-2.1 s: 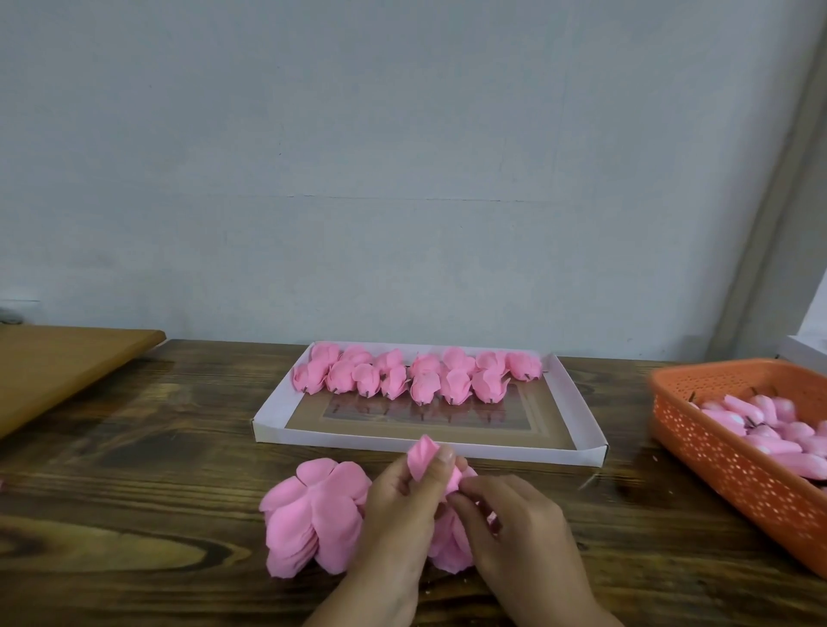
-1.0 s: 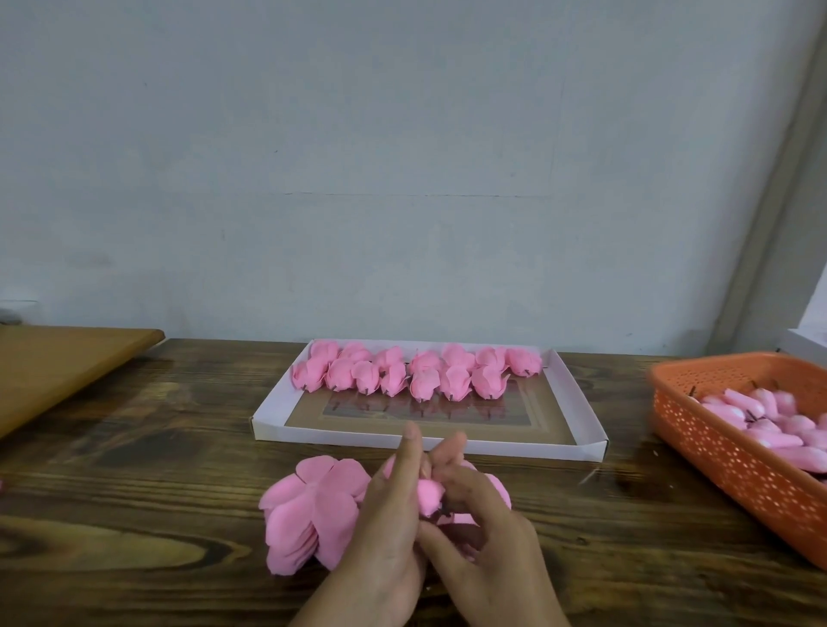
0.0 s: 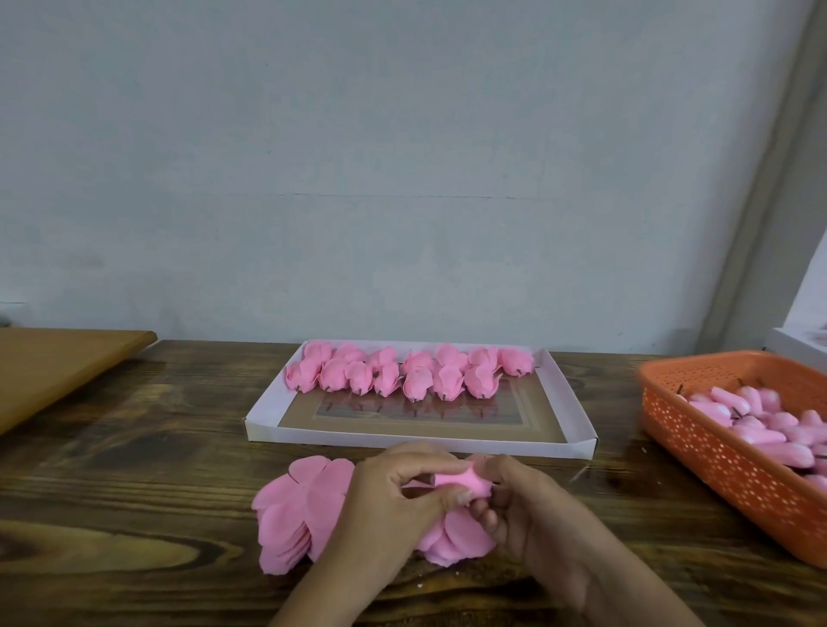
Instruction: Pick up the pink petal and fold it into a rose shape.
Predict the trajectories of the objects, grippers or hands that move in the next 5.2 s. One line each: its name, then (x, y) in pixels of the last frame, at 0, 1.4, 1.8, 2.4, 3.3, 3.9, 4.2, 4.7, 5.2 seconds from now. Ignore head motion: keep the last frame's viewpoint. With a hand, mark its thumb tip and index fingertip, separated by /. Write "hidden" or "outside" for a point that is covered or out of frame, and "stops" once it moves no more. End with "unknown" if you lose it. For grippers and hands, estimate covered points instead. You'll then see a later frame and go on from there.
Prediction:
pink rose bud with wire stem: (461, 485) (409, 429) (410, 428) (418, 428) (418, 427) (421, 428) (422, 428) (432, 434) (441, 455)
pink five-lobed petal sheet: (456, 527) (456, 527) (456, 527) (446, 503) (469, 498) (462, 493) (462, 485) (504, 468) (481, 456)
left hand: (468, 495)/(472, 461) (398, 444)/(400, 422) (398, 444)/(406, 426) (407, 445)/(418, 422) (408, 443)/(421, 422) (410, 443)/(422, 423) (411, 446)/(420, 424) (418, 454)/(428, 432) (430, 459)/(429, 441)
right hand: (468, 469)/(452, 479) (473, 499)/(493, 507) (473, 491)/(485, 496) (481, 490)/(482, 474) (476, 484)/(492, 461) (485, 461)/(508, 503) (492, 456)/(467, 421) (514, 442)/(488, 463) (497, 439)/(473, 437)

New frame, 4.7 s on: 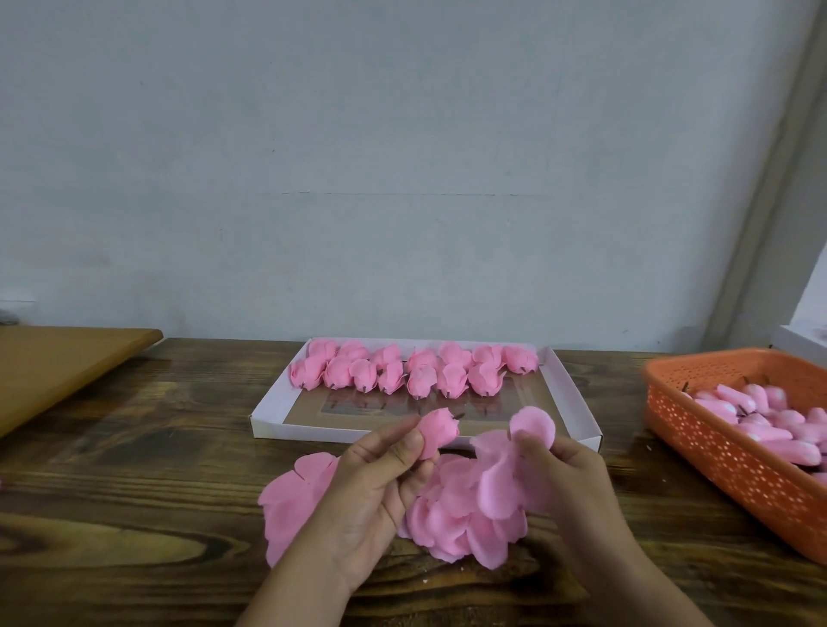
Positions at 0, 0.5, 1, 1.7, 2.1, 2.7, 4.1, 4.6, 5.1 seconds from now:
pink rose bud with wire stem: (437, 430) (446, 451) (448, 454) (443, 459) (448, 458) (450, 461) (447, 457) (445, 452) (451, 459)
pink five-lobed petal sheet: (512, 462) (490, 450) (480, 450) (459, 451) (463, 462) (460, 466) (456, 458) (451, 452) (459, 462)
left hand: (423, 451)/(433, 429) (435, 456)/(434, 437) (435, 458)/(437, 440) (448, 464)/(445, 443) (450, 466)/(458, 452) (459, 473)/(461, 439) (438, 465)/(430, 426) stops
right hand: (519, 438)/(493, 460) (502, 436)/(477, 434) (499, 440)/(472, 438) (492, 490)/(467, 401) (494, 443)/(486, 404) (477, 454)/(464, 440) (458, 495)/(461, 425) (477, 472)/(481, 408) (447, 505)/(462, 421)

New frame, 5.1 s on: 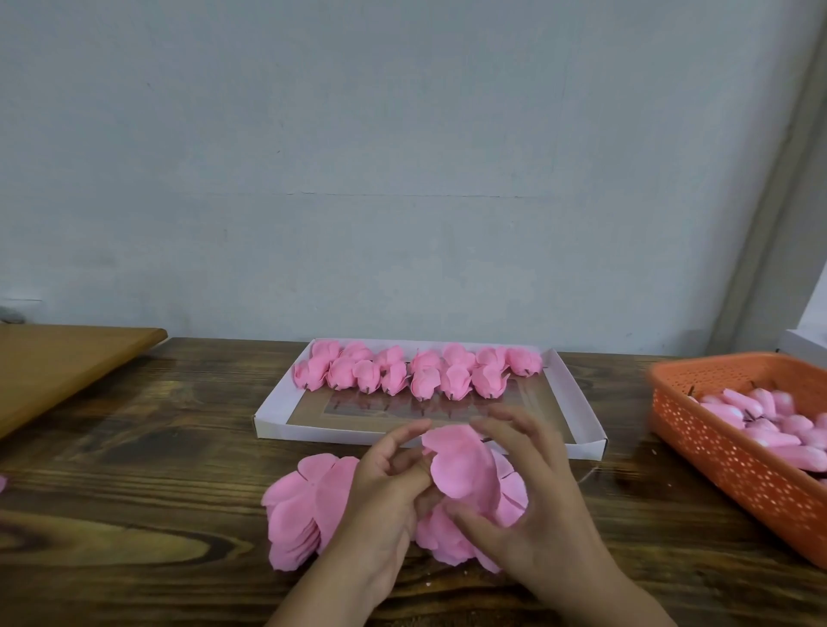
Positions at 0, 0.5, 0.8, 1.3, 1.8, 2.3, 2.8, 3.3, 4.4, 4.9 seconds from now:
pink rose bud with wire stem: (455, 462) (459, 458) (458, 459) (459, 456) (459, 459) (467, 465) (451, 443) (449, 444) (464, 449) (469, 448)
pink five-lobed petal sheet: (463, 464) (467, 460) (463, 458) (463, 455) (463, 459) (474, 466) (459, 450) (453, 454) (468, 455) (472, 450)
left hand: (442, 468)/(438, 430) (455, 469)/(441, 434) (461, 474)/(447, 426) (469, 473)/(464, 437) (468, 471)/(469, 453) (461, 458)/(470, 453) (444, 453)/(449, 442) (443, 449)/(458, 441) (449, 453)/(444, 422) (474, 475)/(461, 447)
right hand: (451, 507)/(467, 424) (472, 482)/(477, 478) (472, 485)/(477, 486) (465, 486)/(465, 486) (468, 478)/(456, 470) (469, 477)/(460, 452) (488, 464)/(484, 422) (465, 473)/(475, 451) (472, 478)/(469, 449) (468, 472)/(476, 441)

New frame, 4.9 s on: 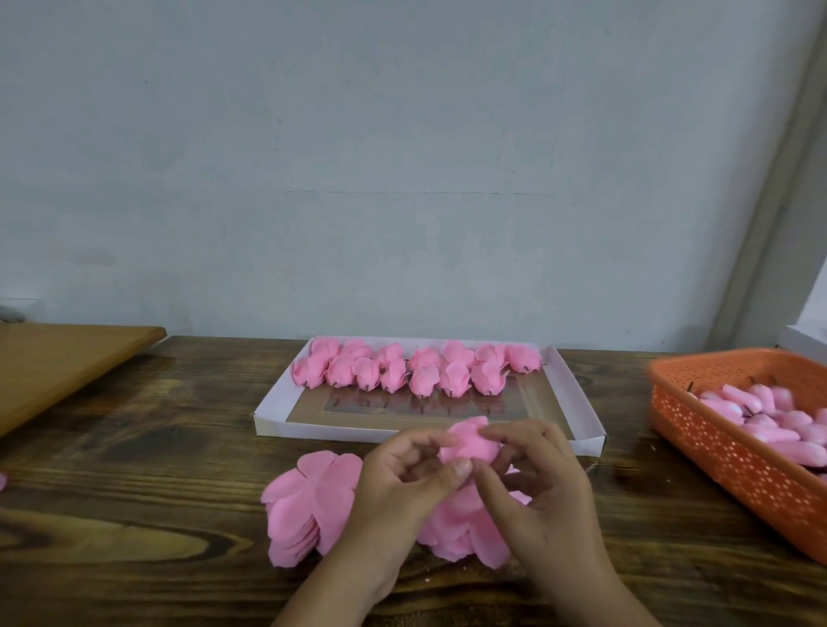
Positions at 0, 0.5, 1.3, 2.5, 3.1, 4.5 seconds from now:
pink rose bud with wire stem: (468, 445) (443, 432) (452, 438) (456, 445) (468, 453) (474, 456)
pink five-lobed petal sheet: (470, 446) (448, 434) (461, 440) (460, 448) (472, 457) (478, 459)
left hand: (473, 471)/(459, 444) (426, 443)/(438, 431) (439, 452)/(457, 438) (448, 460)/(464, 446) (466, 457)/(480, 449) (488, 476)/(468, 452)
right hand: (467, 468)/(475, 437) (491, 454)/(490, 416) (493, 457)/(460, 439) (472, 456)/(464, 422) (476, 465)/(484, 446) (474, 464)/(485, 449)

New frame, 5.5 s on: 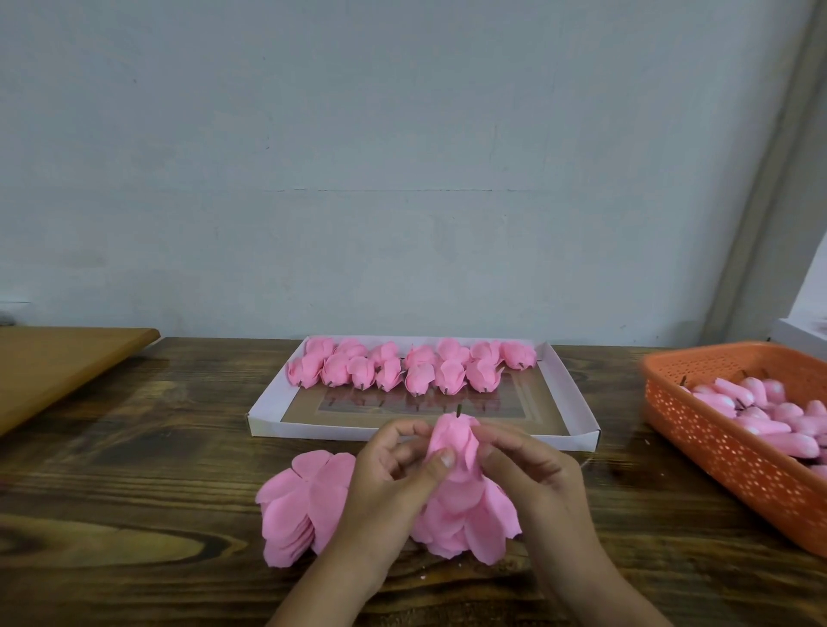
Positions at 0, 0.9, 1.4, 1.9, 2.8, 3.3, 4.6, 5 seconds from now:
pink rose bud with wire stem: (455, 445) (448, 442) (447, 447) (451, 460) (419, 470) (413, 463) (416, 494) (408, 501)
pink five-lobed petal sheet: (457, 447) (453, 444) (450, 449) (453, 462) (420, 476) (415, 467) (417, 497) (408, 504)
left hand: (454, 459)/(440, 435) (457, 457)/(449, 431) (454, 456)/(461, 429) (453, 463)/(462, 446) (487, 486)/(473, 486) (476, 472)/(450, 461) (437, 440)/(427, 426) (424, 426)/(423, 441)
right hand: (478, 454)/(465, 435) (467, 460)/(472, 441) (466, 476)/(460, 469) (457, 476)/(472, 425) (440, 490)/(434, 453) (431, 484)/(411, 455) (422, 516)/(423, 555) (404, 499)/(388, 533)

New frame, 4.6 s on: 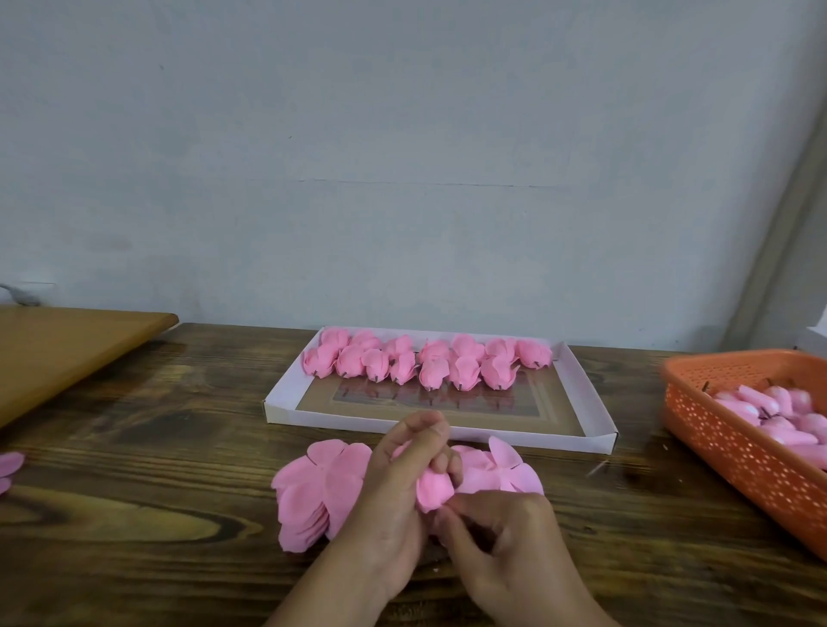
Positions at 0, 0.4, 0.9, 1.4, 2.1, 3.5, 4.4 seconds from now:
left hand: (456, 434)/(446, 420) (443, 420)/(442, 435) (459, 430)/(452, 421) (441, 419)/(444, 419) (467, 422)/(454, 429) (428, 414)/(421, 463) (431, 415)/(431, 462)
right hand: (438, 509)/(438, 548) (424, 491)/(406, 524) (422, 522)/(432, 577) (432, 503)/(411, 481) (422, 496)/(417, 474) (411, 493)/(429, 473) (421, 498)/(415, 487)

